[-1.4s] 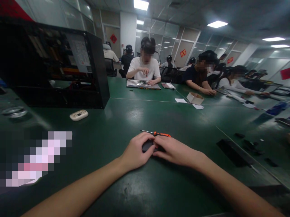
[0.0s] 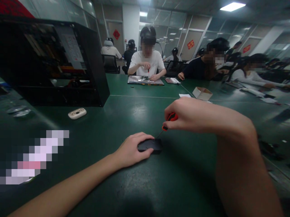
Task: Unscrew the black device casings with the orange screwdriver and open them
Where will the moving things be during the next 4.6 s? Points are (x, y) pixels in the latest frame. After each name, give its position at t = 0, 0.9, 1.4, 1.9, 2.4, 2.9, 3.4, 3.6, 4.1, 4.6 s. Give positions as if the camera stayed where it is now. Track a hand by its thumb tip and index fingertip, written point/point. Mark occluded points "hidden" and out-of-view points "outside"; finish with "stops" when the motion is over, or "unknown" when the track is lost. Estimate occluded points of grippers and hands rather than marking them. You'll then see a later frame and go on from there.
right hand: (166, 125)/(169, 125) (170, 121)/(176, 125) (169, 120)/(175, 123) (167, 119)/(171, 120) (167, 118)/(172, 120) (163, 118)/(168, 119) (162, 118)/(167, 119) (162, 119)/(166, 120) (159, 124)/(157, 122) (164, 126)/(154, 126)

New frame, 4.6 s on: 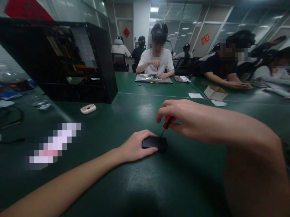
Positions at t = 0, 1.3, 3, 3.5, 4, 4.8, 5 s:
orange and black screwdriver: (166, 126) (159, 135) (157, 129) (158, 131) (159, 133) (192, 129) (189, 130)
left hand: (157, 150)/(158, 138) (157, 150)/(156, 139) (155, 142)/(159, 147) (155, 143)/(159, 148) (155, 144)/(159, 147) (159, 150)/(160, 137) (158, 150)/(159, 138)
right hand: (169, 125)/(159, 124) (159, 132)/(157, 137) unknown

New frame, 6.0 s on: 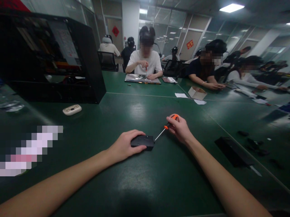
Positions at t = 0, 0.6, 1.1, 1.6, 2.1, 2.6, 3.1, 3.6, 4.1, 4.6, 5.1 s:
orange and black screwdriver: (167, 127) (158, 138) (151, 132) (148, 133) (146, 135) (147, 136) stops
black device casing with green circuit board: (142, 144) (142, 144) (141, 144) (142, 145) (139, 142) (142, 139) (207, 122) stops
flat black casing lid: (142, 140) (142, 140) (141, 140) (141, 139) (125, 121) (130, 120) (138, 125) (141, 130) (216, 118) (209, 119) (208, 121)
left hand: (145, 147)/(146, 136) (145, 145)/(145, 135) (145, 146)/(144, 135) (145, 147)/(146, 135) (123, 115)/(130, 121) (132, 122)/(132, 119) (138, 132)/(138, 121) (140, 131)/(142, 129) (138, 129)/(141, 128) (138, 130)/(141, 129) (138, 130)/(141, 131)
right hand: (167, 117)/(171, 120) (159, 140)/(156, 138) (155, 136)/(150, 132) (152, 136)/(146, 134) (152, 137)/(146, 135) (145, 143)/(142, 127) (201, 117)/(208, 119) (141, 142)/(135, 133) (211, 116)/(214, 115) (206, 119)/(207, 117) (207, 120)/(206, 120)

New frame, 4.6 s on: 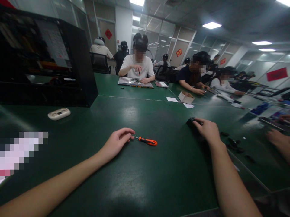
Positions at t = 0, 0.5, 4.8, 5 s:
black device casing with green circuit board: hidden hidden (217, 152) (207, 150)
flat black casing lid: hidden hidden (219, 148) (209, 146)
left hand: (133, 134)/(135, 133) (133, 134)/(135, 134) (106, 113)/(121, 121) (113, 118)/(127, 121)
right hand: (194, 121)/(195, 120) (196, 122)/(194, 122) (215, 145)/(217, 145) (203, 146)/(204, 140)

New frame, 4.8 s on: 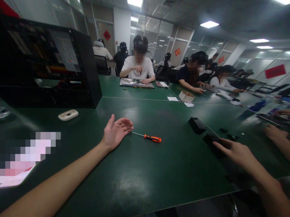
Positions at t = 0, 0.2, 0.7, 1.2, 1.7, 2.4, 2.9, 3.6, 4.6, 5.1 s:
orange and black screwdriver: (147, 137) (147, 137) (148, 133) (149, 130) (153, 122) (147, 124) (148, 123) (142, 129) (144, 127) (169, 130)
black device casing with green circuit board: (217, 145) (209, 143) (137, 143) (138, 145) stops
flat black casing lid: (219, 142) (210, 139) (137, 139) (138, 142) stops
left hand: (114, 113)/(128, 120) (122, 117)/(133, 120) (139, 140)/(141, 131) (142, 147)/(144, 139) (142, 146)/(145, 138) (142, 146)/(144, 137) stops
right hand: (215, 140)/(217, 140) (204, 141)/(205, 136) (137, 141)/(137, 137) (150, 131)/(151, 130) (153, 113)/(152, 112) (143, 121)/(144, 124) (149, 125)/(144, 121) (139, 127)/(141, 129) (142, 129)/(142, 125) (173, 120)/(178, 129)

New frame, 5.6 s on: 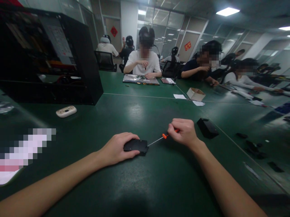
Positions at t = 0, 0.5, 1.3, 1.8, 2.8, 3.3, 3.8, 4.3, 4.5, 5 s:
orange and black screwdriver: (165, 136) (168, 134) (163, 133) (158, 139) (145, 137) (148, 138) (139, 137) (128, 162) stops
black device casing with green circuit board: (135, 149) (135, 148) (135, 149) (135, 150) (135, 150) (131, 149) (131, 149) (175, 155) (236, 151) (238, 159)
flat black casing lid: (135, 145) (135, 144) (135, 145) (135, 146) (135, 144) (133, 141) (120, 122) (136, 139) (137, 144) (139, 142)
left hand: (138, 151)/(140, 140) (138, 152)/(140, 141) (137, 151)/(139, 140) (138, 151)/(139, 141) (138, 152)/(140, 140) (138, 147)/(138, 137) (118, 115)/(125, 120) (140, 145)/(141, 135) (140, 151)/(143, 139) (136, 149)/(144, 133)
right hand: (169, 126)/(176, 135) (171, 125)/(177, 134) (164, 123)/(167, 129) (155, 132)/(161, 136) (149, 141)/(146, 137) (150, 140)/(146, 138) (140, 143)/(137, 135) (180, 163)/(176, 146) (231, 154)/(235, 142) (168, 157)/(168, 144)

